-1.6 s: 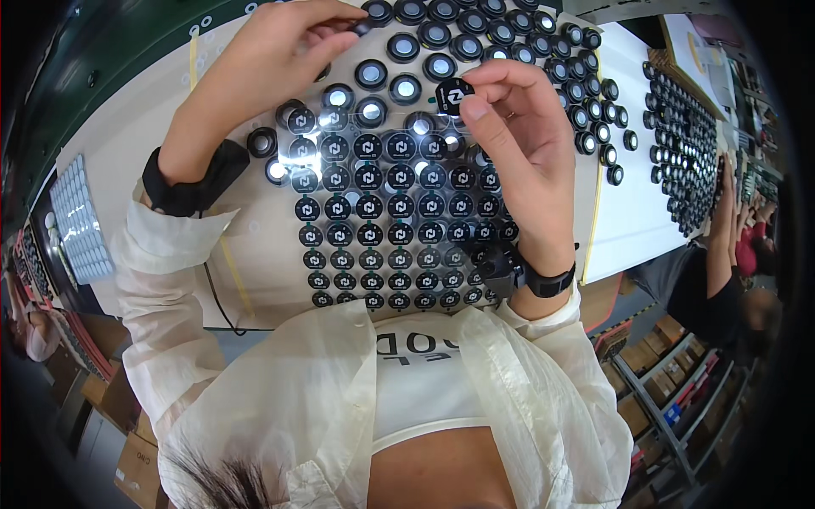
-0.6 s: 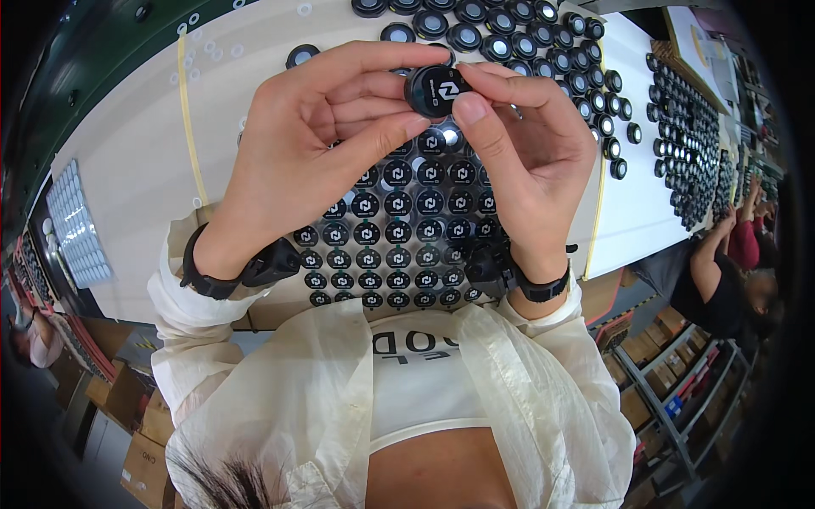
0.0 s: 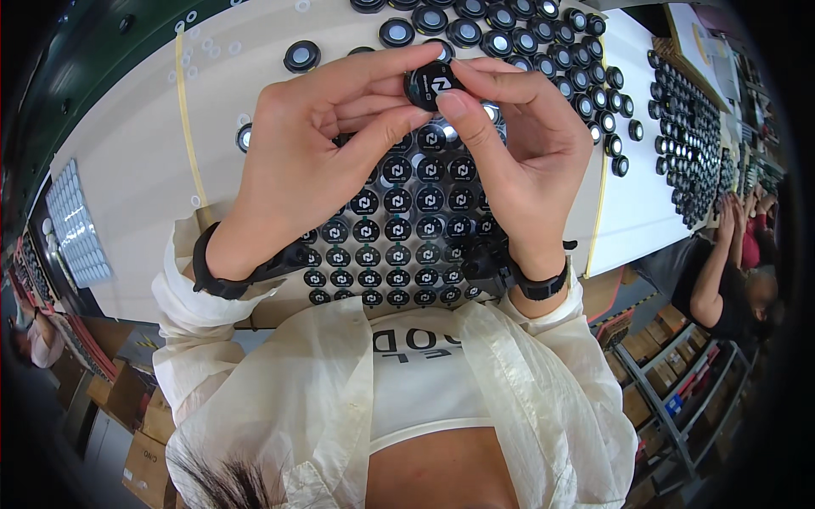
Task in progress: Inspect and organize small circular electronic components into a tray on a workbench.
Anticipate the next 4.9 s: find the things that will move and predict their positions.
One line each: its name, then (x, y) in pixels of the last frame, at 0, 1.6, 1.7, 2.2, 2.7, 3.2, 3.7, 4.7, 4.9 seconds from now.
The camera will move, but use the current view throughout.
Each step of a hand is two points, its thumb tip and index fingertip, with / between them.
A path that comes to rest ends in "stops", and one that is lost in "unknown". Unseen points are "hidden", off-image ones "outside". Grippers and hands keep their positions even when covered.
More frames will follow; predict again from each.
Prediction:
round black component: (302, 56) (302, 56) (302, 56) (295, 64) (342, 90) (395, 107) (398, 105) hidden hidden
round black logo sticker: hidden (315, 119) (312, 121) (322, 155) (386, 118) (399, 110) (401, 107) hidden hidden
left hand: (413, 121)/(432, 51) (293, 98)/(293, 86) (294, 100)/(293, 91) (282, 73)/(316, 47) (338, 127)/(354, 40) (392, 143)/(399, 69) (394, 139)/(402, 67) outside (275, 77)/(278, 70)
right hand: (441, 105)/(451, 79) (339, 109)/(339, 89) (340, 111)/(340, 94) (389, 165)/(396, 144) (419, 132)/(422, 83) (424, 126)/(424, 84) (421, 121)/(425, 88) (384, 154)/(375, 111) (337, 138)/(332, 100)

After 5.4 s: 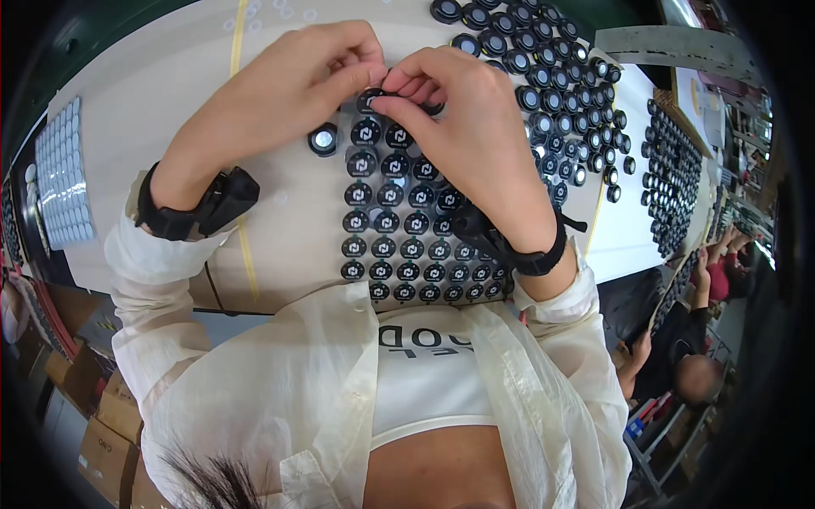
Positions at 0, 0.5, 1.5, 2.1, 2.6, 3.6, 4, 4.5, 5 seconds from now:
clear sheet of round black stickers: (430, 200) (434, 210) (445, 200) (445, 200) (445, 200) (445, 200) (445, 200) (446, 203) (470, 193)
round black component: (312, 109) (318, 110) (465, 125) (484, 119) (482, 115) outside hidden hidden hidden
round black component: (446, 9) (446, 9) (446, 9) (446, 9) (446, 9) (446, 9) (446, 9) (431, 1) (467, 122)
round black logo sticker: (371, 101) (407, 107) (500, 134) (493, 121) (480, 115) hidden hidden hidden hidden
left hand: (371, 77)/(369, 73) (384, 70)/(391, 52) (442, 156)/(466, 91) (459, 148)/(480, 85) (464, 139)/(478, 86) outside outside (427, 21)/outside (459, 138)/(483, 112)
right hand: (383, 108)/(399, 87) (409, 175)/(416, 161) (516, 155)/(525, 117) (513, 139)/(521, 114) (494, 135)/(508, 114) (480, 132)/(481, 102) (472, 137)/(475, 109) (480, 200)/(491, 128) (527, 158)/(531, 100)

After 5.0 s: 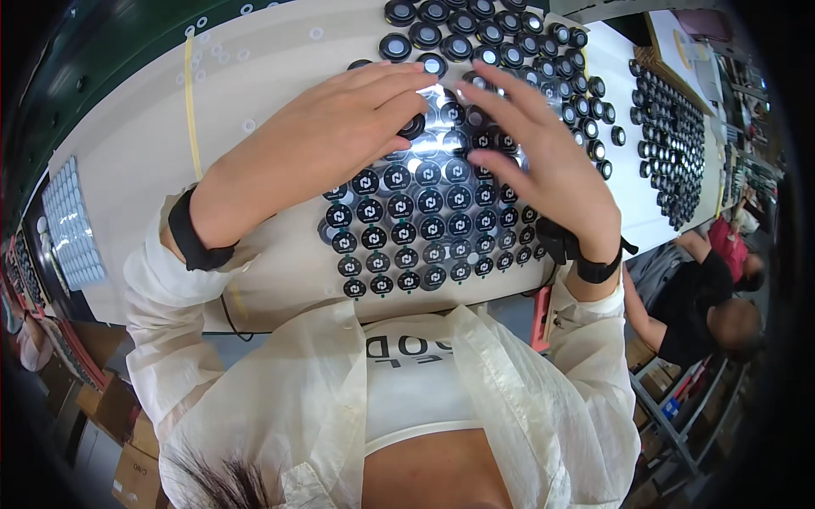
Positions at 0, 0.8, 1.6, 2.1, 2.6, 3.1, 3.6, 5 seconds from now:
round black component: (410, 125) hidden (509, 97) (445, 95) (431, 87) (440, 100) (450, 105) hidden
round black logo sticker: hidden (518, 99) (572, 117) (483, 105) (481, 117) (469, 106) (461, 105) hidden
left hand: (402, 144)/(422, 112) (436, 143)/(460, 111) (488, 126)/(521, 91) (433, 111)/(457, 58) (413, 74)/(448, 50) (429, 99)/(447, 70) (433, 132)/(454, 72) outside
right hand: (485, 149)/(475, 87) (516, 98)/(519, 83) (579, 130)/(586, 118) (499, 111)/(501, 83) (491, 121)/(498, 90) (481, 117)/(485, 88) (478, 117)/(482, 91) (558, 123)/(557, 99)

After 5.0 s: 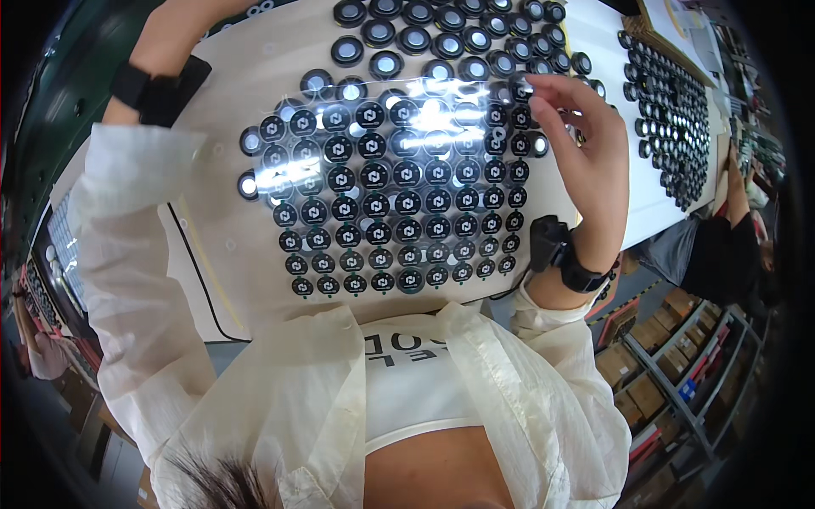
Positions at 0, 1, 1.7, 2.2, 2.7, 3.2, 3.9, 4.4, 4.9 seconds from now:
round black component: hidden hidden (432, 91) (432, 105) (426, 102) (387, 45) hidden hidden hidden
round black logo sticker: (521, 90) (526, 96) (472, 98) (443, 104) (432, 102) hidden hidden hidden hidden
left hand: outside (480, 134)/(499, 108) (411, 109)/(444, 49) (405, 131)/(429, 66) (407, 132)/(423, 70) (366, 62)/(386, 19) (420, 144)/(458, 93) (421, 149)/(456, 94) (361, 18)/outside
right hand: (534, 109)/(532, 82) (538, 109)/(544, 99) (488, 107)/(493, 73) (460, 118)/(466, 90) (445, 120)/(452, 94) (459, 104)/(451, 64) (479, 117)/(481, 101) (480, 114)/(484, 102) (490, 141)/(501, 129)

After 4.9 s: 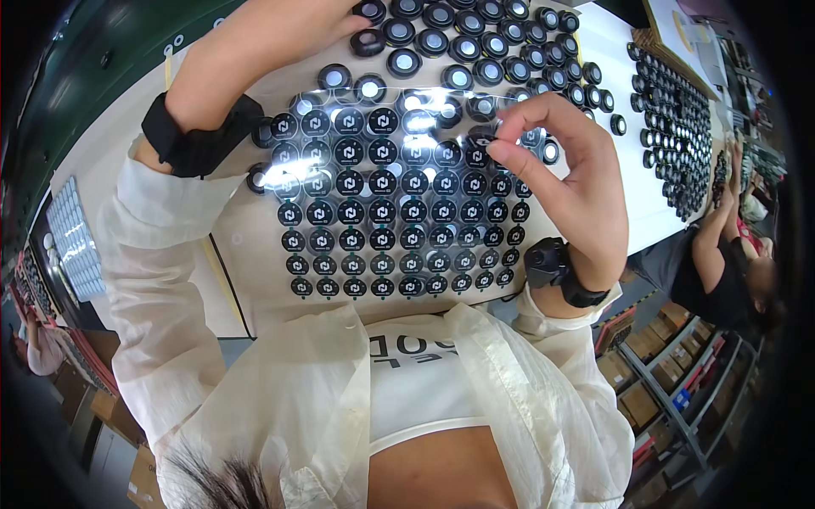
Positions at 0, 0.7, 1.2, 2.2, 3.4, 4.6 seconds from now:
round black component: (369, 11) (448, 109) (449, 109) hidden hidden hidden
round black logo sticker: (483, 134) (462, 111) (458, 109) hidden hidden hidden
round black logo sticker: hidden hidden hidden hidden (503, 131) (451, 113)
left hand: (368, 19)/outside (417, 141)/(439, 70) (416, 130)/(443, 74) outside (443, 134)/(466, 114) (407, 140)/(428, 71)
right hand: (498, 149)/(509, 137) (479, 126)/(478, 89) (476, 123)/(474, 89) (496, 95)/(494, 57) (506, 124)/(511, 116) (468, 121)/(467, 103)

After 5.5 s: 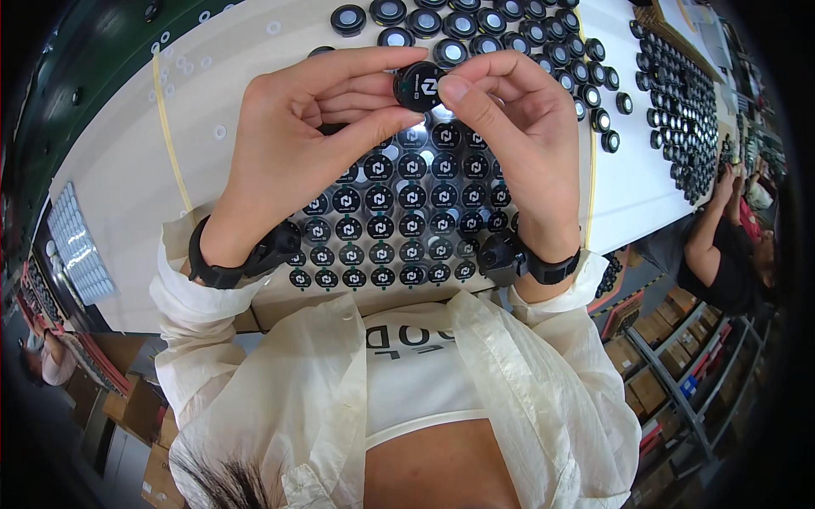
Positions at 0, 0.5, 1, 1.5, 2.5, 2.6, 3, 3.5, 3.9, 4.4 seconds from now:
clear sheet of round black stickers: (405, 190) (405, 190) (405, 190) (416, 183) stops
round black component: (387, 10) (387, 10) (387, 10) (387, 10) (455, 58) (461, 64) (488, 88) (448, 76) (451, 84) (452, 86)
round black logo sticker: hidden hidden hidden (542, 114) (510, 97) (510, 98) (551, 94) (480, 85) (462, 84) (459, 86)
left hand: (395, 119)/(410, 54) (404, 108)/(419, 53) outside outside (436, 108)/(475, 89) (437, 108)/(473, 90) (459, 108)/(498, 78) (426, 100)/(450, 37) (418, 98)/(455, 47) (423, 101)/(458, 51)
right hand: (442, 95)/(447, 79) (436, 97)/(448, 89) (527, 89)/(527, 74) (543, 121)/(546, 97) (510, 88)/(514, 76) (512, 91)/(516, 80) (561, 105)/(571, 91) (497, 93)/(493, 57) (486, 93)/(481, 65) (480, 95)/(476, 72)

